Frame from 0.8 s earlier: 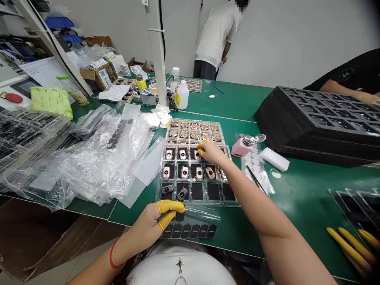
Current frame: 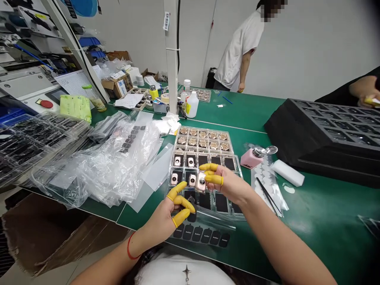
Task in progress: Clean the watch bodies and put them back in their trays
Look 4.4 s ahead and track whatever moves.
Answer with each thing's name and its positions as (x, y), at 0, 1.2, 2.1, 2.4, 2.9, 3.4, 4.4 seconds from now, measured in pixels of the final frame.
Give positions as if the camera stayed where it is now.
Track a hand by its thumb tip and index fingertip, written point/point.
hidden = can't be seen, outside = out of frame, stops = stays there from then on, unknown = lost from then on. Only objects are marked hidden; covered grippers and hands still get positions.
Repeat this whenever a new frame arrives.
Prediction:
pink watch body: (202, 181) (201, 208) hidden hidden (196, 212) (198, 213) (202, 163)
white cleaning cloth: hidden (262, 203) (196, 213) (194, 207) (214, 194) (207, 214) hidden
left hand: (188, 210)/(190, 189) (199, 220)/(198, 199) (198, 224)/(204, 206) (198, 220)/(199, 205) (201, 226)/(199, 204) (201, 226)/(202, 205) (181, 211)/(184, 189)
right hand: (202, 176)/(199, 168) (268, 198)/(264, 196) (196, 216)/(201, 215) (196, 210)/(199, 212) (214, 199)/(216, 199) (206, 219)/(208, 220) (205, 158)/(205, 159)

